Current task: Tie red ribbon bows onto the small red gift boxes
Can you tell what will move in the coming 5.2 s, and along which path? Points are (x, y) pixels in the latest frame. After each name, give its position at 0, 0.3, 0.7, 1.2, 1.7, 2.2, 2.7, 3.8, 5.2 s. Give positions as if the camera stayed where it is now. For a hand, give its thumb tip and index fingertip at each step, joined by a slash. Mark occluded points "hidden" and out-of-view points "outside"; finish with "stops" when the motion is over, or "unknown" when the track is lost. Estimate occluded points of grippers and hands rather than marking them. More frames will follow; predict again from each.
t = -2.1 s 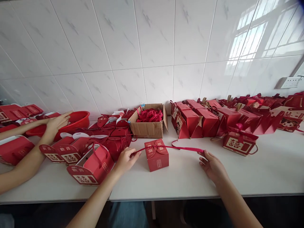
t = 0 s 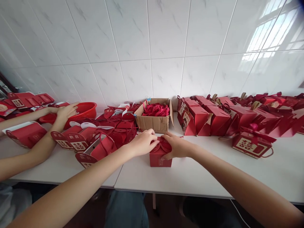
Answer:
red satin ribbon: (161, 145) (163, 147) (159, 145) (157, 144) (160, 145) (159, 145) (157, 145) (157, 125) (159, 146)
left hand: (159, 141)/(154, 148) (163, 142)/(159, 151) (154, 142)/(149, 150) (153, 144)/(150, 151) (151, 144)/(150, 151) (150, 143)/(147, 150) (132, 131)/(125, 137) (160, 99)/(157, 103) (153, 145)/(145, 152)
right hand: (163, 161)/(160, 143) (157, 160)/(160, 144) (159, 161)/(159, 142) (159, 148)/(165, 145) (166, 146)/(169, 151) (171, 148)/(173, 149) (196, 126)/(191, 128) (160, 100)/(162, 107) (168, 145)/(171, 148)

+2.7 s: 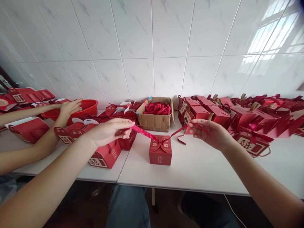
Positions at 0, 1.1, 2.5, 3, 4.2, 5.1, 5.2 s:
small red gift box: (161, 151) (161, 151) (160, 151) (162, 151) (168, 145) stops
red satin ribbon: (160, 141) (161, 122) (161, 143) (163, 144) (169, 131) stops
left hand: (136, 127)/(129, 133) (165, 96)/(161, 101) (155, 142)/(148, 148) (155, 142)/(150, 149) (161, 132)/(160, 129) (168, 127)/(167, 129) (164, 133)/(161, 132)
right hand: (198, 124)/(193, 125) (165, 97)/(166, 105) (170, 142)/(172, 145) (168, 145)/(174, 147) (171, 130)/(168, 132) (169, 133)/(168, 136) (169, 133)/(169, 137)

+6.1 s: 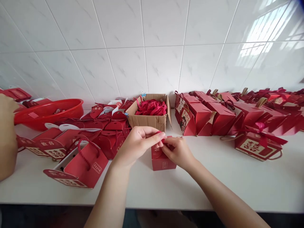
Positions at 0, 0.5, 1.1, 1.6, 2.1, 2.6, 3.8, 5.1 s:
small red gift box: (163, 158) (163, 158) (163, 158) (163, 158) (163, 158) (163, 158) (159, 159) (160, 164)
red satin ribbon: (161, 144) (164, 138) (162, 139) (162, 139) (160, 140) (163, 141) (162, 148) (160, 152)
left hand: (165, 134)/(163, 145) (170, 117)/(171, 118) (162, 140)/(160, 141) (164, 143)/(163, 142) (164, 143)/(163, 142) (162, 144)/(163, 144) (158, 147)/(161, 147) (158, 148)/(159, 147)
right hand: (164, 146)/(161, 151) (163, 142)/(170, 150) (163, 141)/(166, 148) (164, 140)/(168, 140) (164, 143)/(161, 142) (165, 143)/(164, 145) (166, 145)/(164, 150) (167, 151)/(158, 154)

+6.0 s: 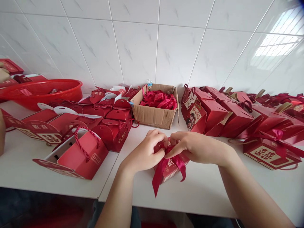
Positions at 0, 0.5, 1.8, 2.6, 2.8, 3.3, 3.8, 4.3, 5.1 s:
small red gift box: (169, 164) (169, 165) (171, 161) (177, 164) stops
red satin ribbon: (166, 158) (168, 158) (168, 154) (174, 156) (175, 156) (176, 152) (177, 154) (178, 154) (175, 154)
left hand: (162, 150)/(167, 150) (163, 152)/(166, 154) (169, 144)/(161, 149) (176, 151)/(160, 150) (176, 152)/(160, 151) (177, 148)/(163, 151) (178, 148)/(163, 151) (179, 148)/(163, 150) (176, 141)/(171, 151)
right hand: (183, 152)/(164, 162) (186, 150)/(167, 164) (184, 151)/(168, 162) (186, 145)/(186, 149) (185, 145)/(186, 149) (185, 148)/(178, 147) (185, 155)/(185, 155) (181, 145)/(179, 149) (185, 147)/(183, 149)

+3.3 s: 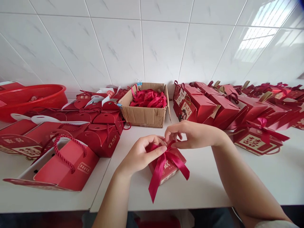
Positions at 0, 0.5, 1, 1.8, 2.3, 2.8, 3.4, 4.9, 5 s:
red satin ribbon: (166, 153) (168, 154) (169, 154) (165, 154) (166, 157) (165, 155) (161, 159) stops
left hand: (167, 148)/(153, 153) (169, 148)/(154, 153) (170, 148)/(153, 152) (166, 141)/(161, 152) (169, 152)/(152, 152) (168, 145)/(160, 153) (158, 138)/(162, 149) (159, 140)/(161, 150) (158, 138)/(155, 153)
right hand: (175, 147)/(168, 147) (175, 154)/(176, 154) (171, 144)/(170, 149) (175, 146)/(174, 148) (176, 150)/(178, 152) (172, 149)/(173, 150) (160, 155)/(165, 158) (176, 155)/(170, 155) (177, 151)/(173, 154)

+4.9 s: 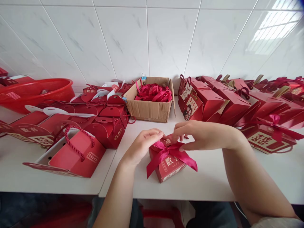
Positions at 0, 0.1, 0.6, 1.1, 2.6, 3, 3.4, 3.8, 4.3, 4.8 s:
left hand: (164, 133)/(166, 143) (163, 131)/(160, 145) (158, 125)/(154, 145) (160, 129)/(162, 142) (158, 128)/(156, 143) (158, 128)/(154, 144) (160, 129)/(154, 145) (170, 144)/(151, 146) (171, 148)/(153, 147) (172, 150)/(161, 152)
right hand: (181, 148)/(175, 148) (181, 145)/(178, 147) (186, 142)/(186, 145) (163, 148)/(168, 151) (183, 136)/(183, 139) (184, 149)/(180, 147) (183, 148)/(180, 147) (183, 146)/(184, 147) (179, 152)/(181, 150) (162, 133)/(173, 138)

